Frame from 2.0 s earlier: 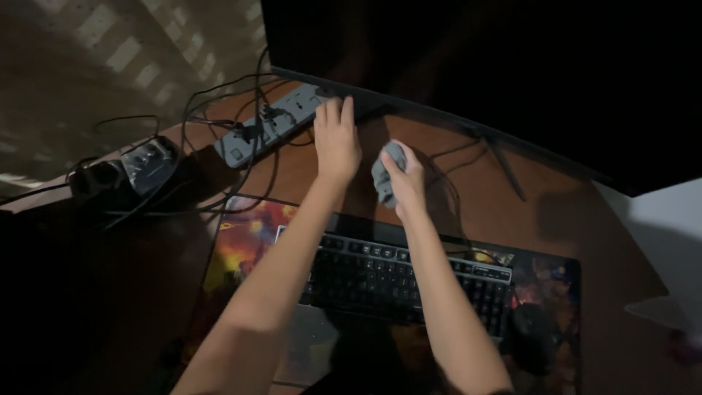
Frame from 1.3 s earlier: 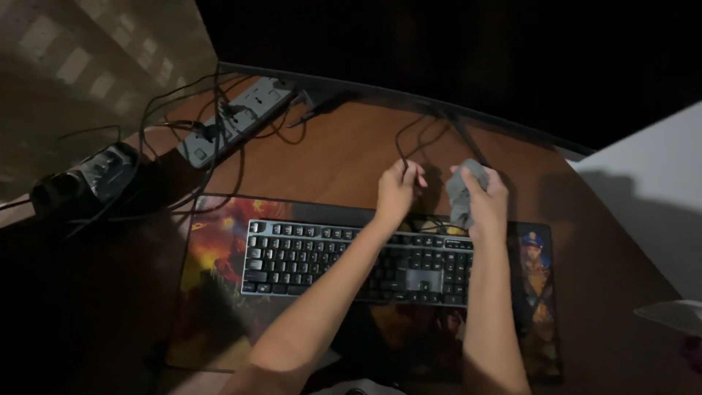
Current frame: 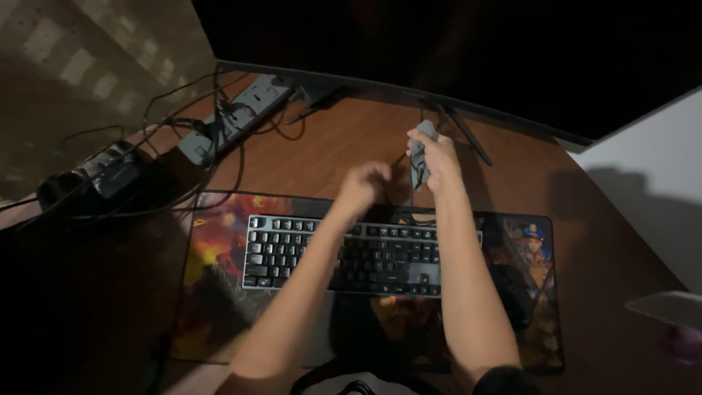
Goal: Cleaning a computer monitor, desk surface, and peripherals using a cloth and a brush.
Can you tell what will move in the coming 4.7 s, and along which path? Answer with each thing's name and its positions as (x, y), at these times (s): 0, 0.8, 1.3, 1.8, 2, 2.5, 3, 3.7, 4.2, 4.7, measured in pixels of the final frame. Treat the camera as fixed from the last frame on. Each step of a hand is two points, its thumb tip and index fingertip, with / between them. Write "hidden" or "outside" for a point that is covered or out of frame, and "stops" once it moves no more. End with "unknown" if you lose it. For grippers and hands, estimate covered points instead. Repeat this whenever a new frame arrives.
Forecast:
gray cleaning cloth: (420, 154) (419, 173) (422, 189) (422, 193) (437, 205) (449, 186) (451, 145) (439, 189) (464, 201) (465, 210)
thin black keyboard and mouse cables: (404, 159) (410, 137) (399, 149) (402, 144) (402, 146) (402, 157) (406, 169) (411, 150) (409, 162) (401, 153)
left hand: (377, 187)/(391, 175) (406, 123)/(410, 134) (389, 112)/(392, 117) (398, 132)/(401, 147) (394, 135)/(399, 148) (419, 166)/(419, 164) (429, 199)/(434, 194) (431, 146)/(436, 160) (413, 127)/(414, 136) (425, 155)/(424, 158)
right hand: (414, 131)/(409, 134) (407, 153)/(404, 161) (409, 177)/(406, 184) (410, 183)/(410, 190) (424, 198)/(423, 204) (455, 159)/(446, 165) (473, 124)/(453, 122) (431, 167)/(429, 176) (453, 182)/(449, 187) (451, 199)/(450, 205)

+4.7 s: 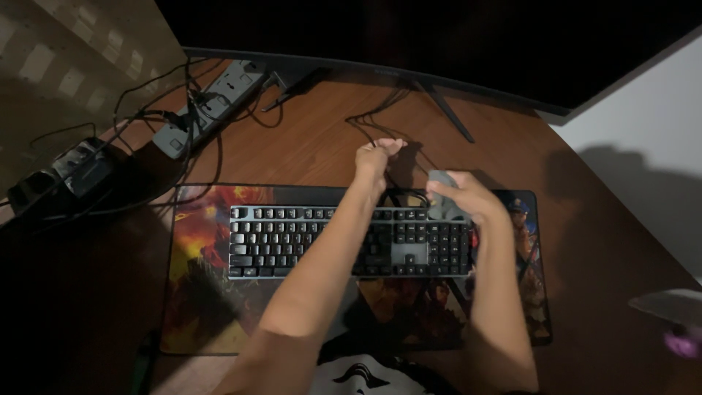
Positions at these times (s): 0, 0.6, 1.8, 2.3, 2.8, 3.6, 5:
gray cleaning cloth: (443, 195) (437, 194) (220, 157) (228, 203) (243, 197) (215, 136) (217, 167)
bundle of black cables: (168, 189) (168, 189) (178, 190) (175, 177) (196, 166) (206, 177) (186, 203)
left hand: (402, 142)/(402, 144) (398, 163)/(390, 168) (166, 202)/(158, 197) (173, 171)/(174, 173) (201, 158)/(206, 168) (198, 209)/(196, 213) (172, 220)/(175, 219)
right hand: (428, 186)/(428, 191) (450, 159)/(416, 163) (215, 126)/(211, 135) (203, 174)/(197, 178) (218, 171)/(220, 174) (214, 103)/(206, 112) (209, 140)/(207, 149)

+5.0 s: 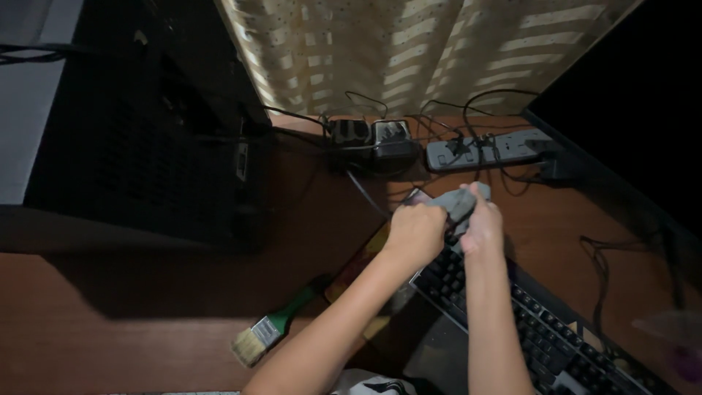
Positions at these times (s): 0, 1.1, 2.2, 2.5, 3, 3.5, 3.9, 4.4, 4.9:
gray cleaning cloth: (461, 204) (437, 196) (454, 204) (456, 192) (450, 186) (481, 126) (470, 113) (474, 134) (482, 156)
bundle of black cables: (452, 223) (415, 186) (453, 140) (463, 126) (463, 119) (478, 135) (461, 149) (463, 162) (425, 169)
left hand: (437, 228)/(436, 228) (398, 177)/(399, 165) (464, 112)/(472, 109) (468, 112)/(466, 113) (469, 121)/(456, 114) (472, 147)/(466, 138) (443, 179)/(446, 165) (462, 174)/(447, 170) (428, 168)/(417, 177)
right hand: (475, 183)/(463, 187) (459, 178)/(445, 178) (446, 177)/(451, 168) (437, 190)/(441, 177) (433, 183)/(436, 178) (498, 104)/(484, 115) (488, 92)/(478, 91) (490, 109)/(486, 113) (495, 139)/(496, 135)

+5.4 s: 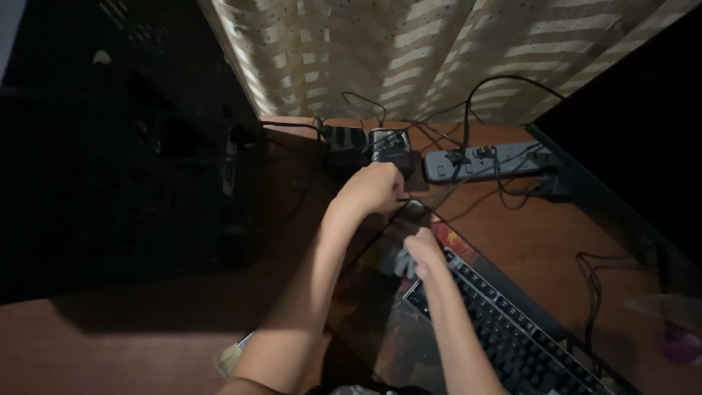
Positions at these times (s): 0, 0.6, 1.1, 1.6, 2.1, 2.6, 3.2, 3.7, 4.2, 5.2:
gray cleaning cloth: (406, 255) (442, 195) (426, 205) (434, 213) (423, 208) (416, 213) (403, 198) (400, 139) (413, 171) (387, 218)
bundle of black cables: (406, 197) (416, 155) (389, 116) (370, 111) (361, 105) (359, 80) (352, 111) (371, 110) (351, 72) (357, 101)
left hand: (399, 201)/(395, 197) (409, 176)/(405, 168) (390, 118)/(386, 103) (370, 109)/(369, 103) (370, 115)/(360, 100) (362, 87)/(360, 79) (363, 122)/(349, 105) (371, 146)/(371, 96) (343, 79)/(344, 69) (344, 107)/(340, 100)
right hand: (392, 228)/(390, 225) (447, 171)/(452, 170) (432, 178)/(430, 176) (425, 191)/(423, 194) (416, 182)/(413, 180) (409, 188)/(404, 186) (405, 168)/(399, 168) (405, 108)/(399, 111) (417, 147)/(414, 138) (380, 196)/(375, 192)

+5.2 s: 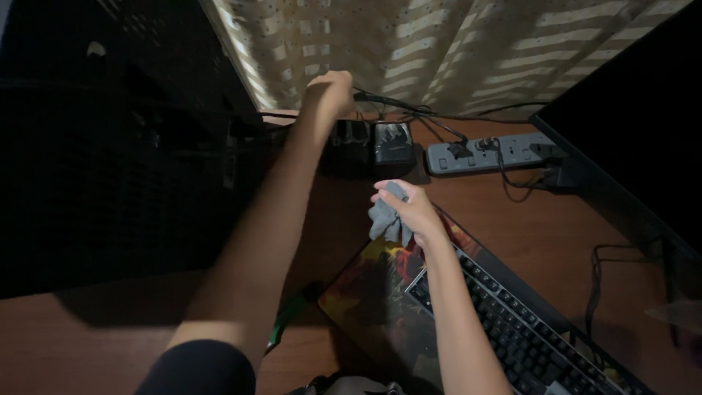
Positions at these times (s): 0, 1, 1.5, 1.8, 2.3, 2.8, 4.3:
gray cleaning cloth: (388, 214) (381, 215) (368, 209) (381, 192) (393, 198) (391, 190) (412, 153)
bundle of black cables: (358, 95) (357, 105) (357, 105) (359, 110) (402, 107) (389, 89) (420, 97)
small black speaker: (349, 145) (349, 145) (347, 150) (328, 156) (361, 177) stops
left hand: (345, 101)/(341, 95) (325, 169)/(317, 148) (340, 149)/(342, 148) (356, 179)/(370, 161) (403, 95)/(404, 93) (377, 85)/(378, 80) (400, 133)/(414, 87)
right hand: (381, 192)/(376, 187) (372, 192)/(370, 184) (359, 186)/(358, 175) (379, 161)/(369, 145) (400, 164)/(399, 160) (399, 159)/(396, 141) (414, 130)/(424, 109)

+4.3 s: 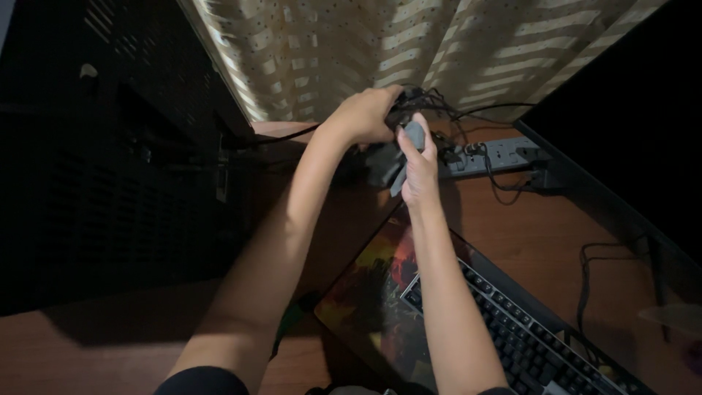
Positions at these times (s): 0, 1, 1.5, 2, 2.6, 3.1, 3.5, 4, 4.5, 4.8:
gray cleaning cloth: (401, 156) (394, 220) stops
bundle of black cables: (406, 101) (394, 97) (402, 101) (410, 96) (404, 97) (399, 101) (392, 103) stops
small black speaker: (351, 167) (351, 167) (351, 167) (351, 167) (351, 167) (351, 167) (351, 167) (351, 167) (351, 167) (334, 196)
small black speaker: (392, 152) (392, 152) (392, 152) (392, 152) (392, 152) (392, 152) (400, 140) (408, 149) stops
left hand: (389, 136)/(400, 91) (381, 111)/(396, 80) (388, 117)/(394, 88) (389, 115)/(382, 95) (388, 116)/(372, 108) (387, 115)/(374, 106) (383, 112)/(372, 106) (385, 117)/(371, 109) stops
right hand: (402, 133)/(411, 113) (417, 146)/(438, 112) (419, 110)/(416, 94) (423, 107)/(419, 81) (434, 104)/(431, 85) (416, 120)/(432, 86) (390, 148)/(430, 130) (399, 165)/(424, 129) (348, 223)/(355, 172) (333, 214)/(343, 158)

